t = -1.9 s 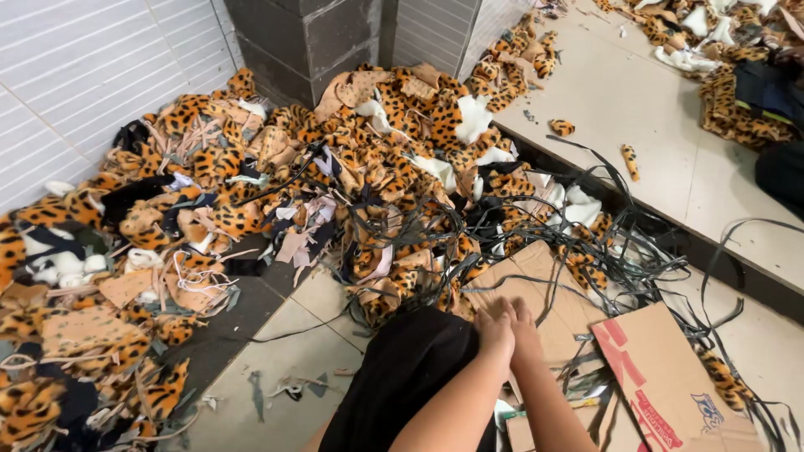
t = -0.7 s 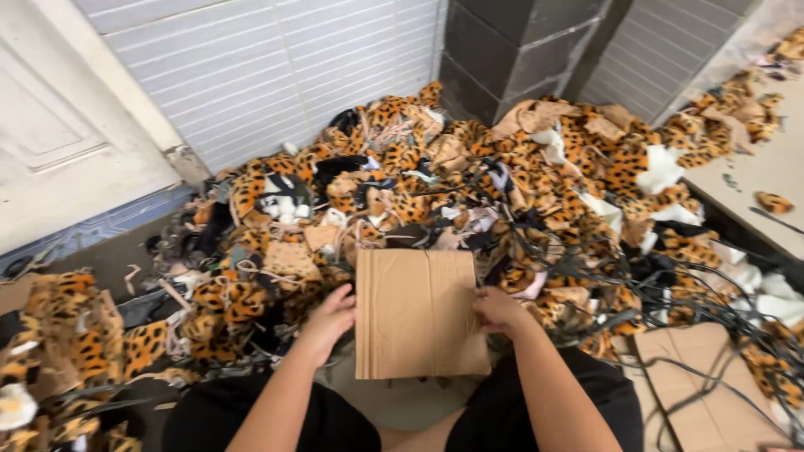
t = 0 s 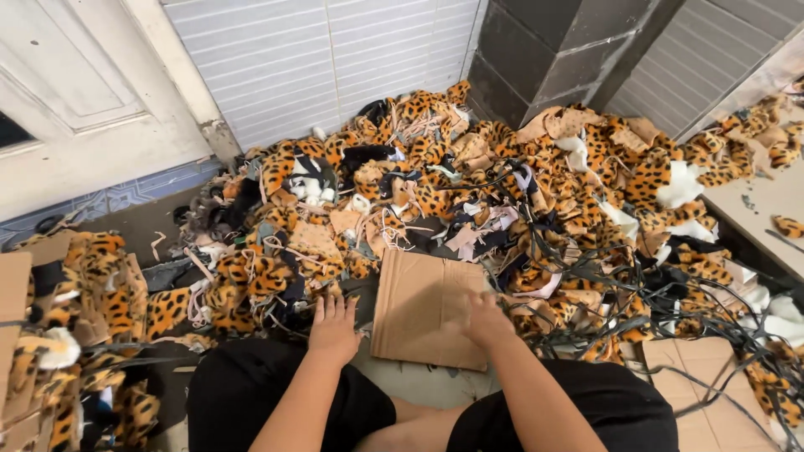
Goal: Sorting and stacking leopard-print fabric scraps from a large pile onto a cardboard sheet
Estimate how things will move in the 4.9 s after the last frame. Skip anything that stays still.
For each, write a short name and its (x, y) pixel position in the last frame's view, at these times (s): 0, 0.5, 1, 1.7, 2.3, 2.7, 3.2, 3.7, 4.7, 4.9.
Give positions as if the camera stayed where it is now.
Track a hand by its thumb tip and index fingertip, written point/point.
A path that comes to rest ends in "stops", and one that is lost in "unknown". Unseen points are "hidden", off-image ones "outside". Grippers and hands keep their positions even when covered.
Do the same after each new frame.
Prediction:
long tapered leopard-print strip: hidden hidden hidden (450, 216) (436, 192) (440, 214) (443, 267) (435, 261) stops
jagged leopard-print scrap: hidden hidden hidden hidden hidden hidden hidden hidden (477, 156) (444, 209)
left hand: (363, 330)/(349, 302) (378, 341)/(387, 306) (379, 350)/(392, 312) (423, 302)/(423, 265) (420, 185)/(427, 205) (425, 196)/(422, 197) (408, 271)/(410, 271) (419, 243)/(416, 244) (454, 174)/(434, 177) (442, 259)/(432, 239)
right hand: (463, 330)/(470, 295) (456, 348)/(453, 294) (460, 360)/(455, 305) (452, 289)/(460, 257) (435, 189)/(439, 183) (459, 222)/(465, 221) (480, 273)/(478, 272) (463, 233)/(451, 229) (503, 184)/(497, 172) (463, 260)/(458, 239)

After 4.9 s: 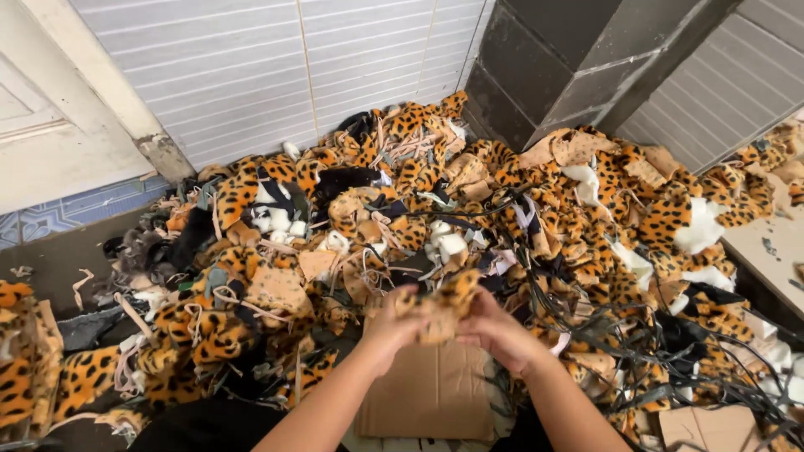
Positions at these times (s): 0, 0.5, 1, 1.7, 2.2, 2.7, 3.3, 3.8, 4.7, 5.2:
jagged leopard-print scrap: (440, 308) (419, 358) (414, 350) (417, 357) (400, 355) stops
rectangular leopard-print scrap: hidden hidden hidden hidden hidden (399, 237) (434, 316) (462, 368) stops
left hand: (431, 322)/(419, 291) (419, 350)/(425, 347) (390, 339)/(376, 334) (373, 344)/(382, 328) (374, 349)/(390, 320) (398, 265)/(402, 245) (429, 293)/(427, 278) (433, 359)/(431, 323) (435, 328)/(440, 327) (375, 264)/(376, 260)
right hand: (457, 330)/(451, 293) (431, 366)/(411, 327) (440, 350)/(451, 338) (439, 339)/(446, 348) (439, 339)/(469, 316) (421, 241)/(408, 228) (432, 290)/(433, 266) (477, 375)/(476, 368) (453, 283)/(443, 283) (415, 233)/(428, 226)

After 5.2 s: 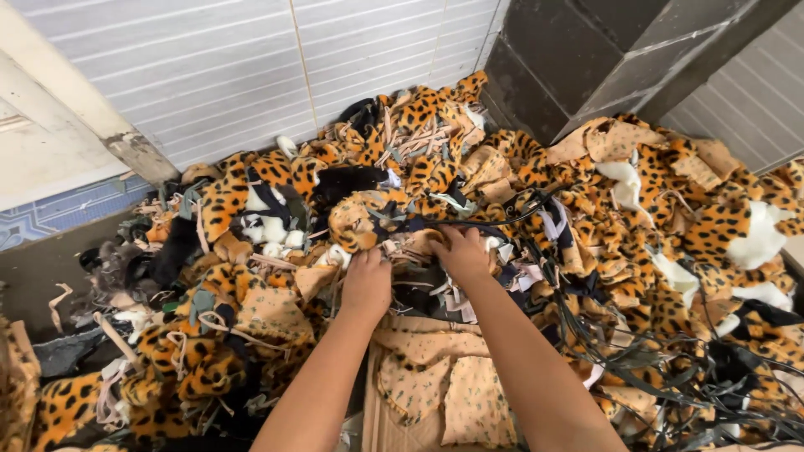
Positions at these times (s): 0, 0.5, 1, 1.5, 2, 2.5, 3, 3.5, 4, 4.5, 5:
wide pointed leopard-print scrap: (415, 246) (423, 233) (422, 235) (449, 217) (458, 369) (424, 421) (422, 406) (423, 413) (431, 428) (424, 431) (424, 431)
narrow leopard-print scrap: hidden hidden hidden (358, 211) (358, 211) (358, 211) (358, 211) (358, 211) (358, 211) (353, 209) (432, 381)
left hand: (384, 278)/(385, 273) (417, 227)/(430, 218) (412, 236)/(429, 216) (453, 213)/(453, 193) (435, 394)/(446, 366) outside/(393, 429) (360, 413)/(365, 401) (356, 417)/(362, 404) (405, 442)/(394, 451) (342, 213)/(344, 212) (422, 416)/(429, 378)
right hand: (429, 241)/(442, 230) (422, 248)/(415, 242) (423, 252)/(415, 248) (466, 210)/(458, 199) (497, 368)/(481, 359) (469, 436)/(472, 424) (481, 420)/(483, 407) (492, 444)/(495, 430) outside/(460, 438) (407, 332)/(401, 320) (457, 375)/(454, 354)

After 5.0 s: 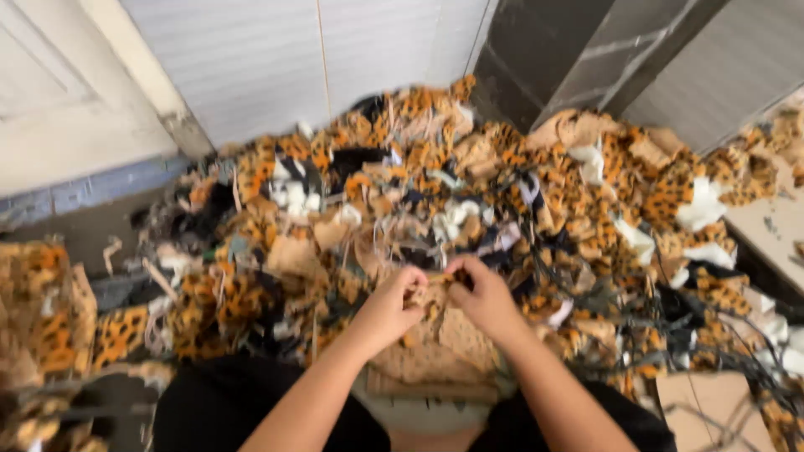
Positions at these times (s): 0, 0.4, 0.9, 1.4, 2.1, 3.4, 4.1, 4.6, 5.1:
narrow leopard-print scrap: (430, 295) (435, 359) (411, 332) (420, 323) (402, 321) (402, 321) hidden hidden hidden
curved leopard-print scrap: hidden (368, 252) (368, 252) (368, 252) (367, 253) (433, 284) (453, 317) stops
thin pale pink string: hidden hidden hidden hidden hidden hidden (483, 297) (430, 287) (417, 311)
left hand: (422, 312)/(427, 285) (408, 364)/(409, 352) (377, 330)/(375, 320) (386, 334)/(389, 330) (358, 271)/(363, 267) (401, 268)/(391, 266) (427, 331)/(437, 315) (389, 290)/(395, 282) (401, 278)/(402, 266)
right hand: (449, 289)/(447, 272) (475, 366)/(471, 345) (453, 333)/(454, 329) (447, 337)/(450, 334) (373, 261)/(369, 265) (467, 277)/(468, 268) (493, 288)/(484, 293) (465, 290)/(454, 286) (400, 259)/(388, 248)

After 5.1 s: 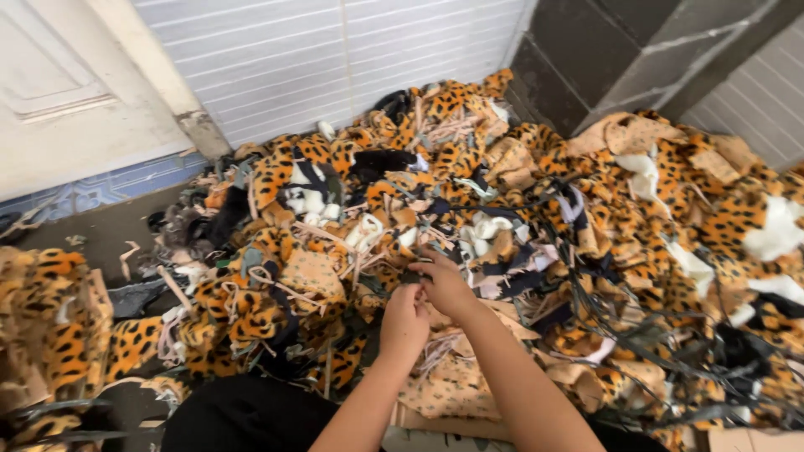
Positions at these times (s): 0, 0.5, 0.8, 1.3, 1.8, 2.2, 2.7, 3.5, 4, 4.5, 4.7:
small leopard-print scrap: (404, 266) (405, 293) (433, 320) (425, 311) (423, 310) hidden hidden hidden hidden hidden hidden
tan-backed leopard-print strip: hidden hidden (499, 243) (499, 243) (499, 243) (499, 243) (499, 243) (494, 245) (474, 276) (463, 336) (466, 317)
left hand: (422, 307)/(424, 292) (405, 284)/(418, 285) (426, 331)/(423, 347) (409, 306)/(404, 312) (412, 315)/(422, 299) (406, 290)/(418, 283) (412, 305)/(424, 298) (454, 335)/(456, 332) (425, 298)/(456, 303) (464, 354)/(477, 341) (454, 349)/(465, 345)
right hand: (422, 281)/(409, 268) (421, 303)/(411, 292) (430, 324)/(442, 313) (435, 313)/(447, 308) (444, 281)/(438, 262) (433, 224)/(420, 216) (463, 332)/(442, 323) (509, 244)/(505, 237) (492, 301)/(483, 294) (500, 299)/(449, 335) (516, 288)/(501, 281)

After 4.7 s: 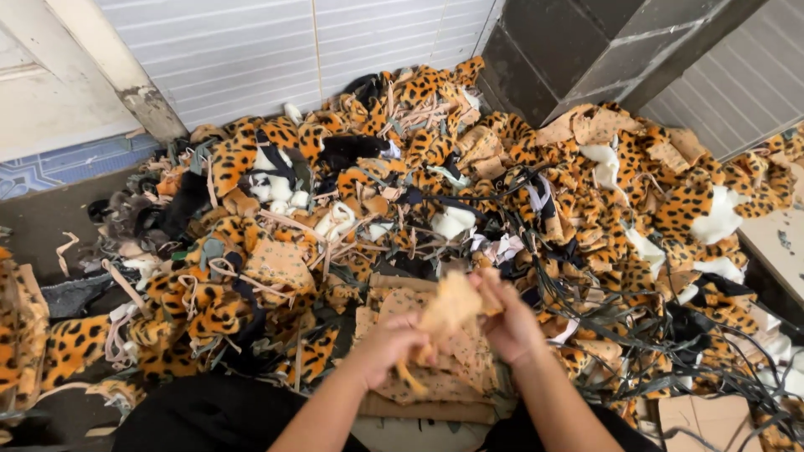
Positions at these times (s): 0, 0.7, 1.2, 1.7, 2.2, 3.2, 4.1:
tan-backed leopard-print strip: (450, 308) (434, 333) (477, 324) (477, 324) (477, 324) hidden hidden
bunch of lilac, grey and orange scraps: (502, 249) (502, 249) (502, 249) (506, 230) (581, 211) (482, 312) (450, 345)
left hand: (432, 339)/(443, 335) (382, 348)/(380, 327) (404, 330)/(406, 334) (456, 299)/(463, 302) (480, 285)/(472, 266) (446, 339)/(459, 321) (421, 375)/(433, 348)
right hand: (492, 276)/(477, 271) (483, 325)/(487, 321) (487, 295)/(481, 280) (513, 229)/(521, 221) (617, 187)/(617, 180) (499, 311)/(490, 305) (477, 367)/(473, 340)

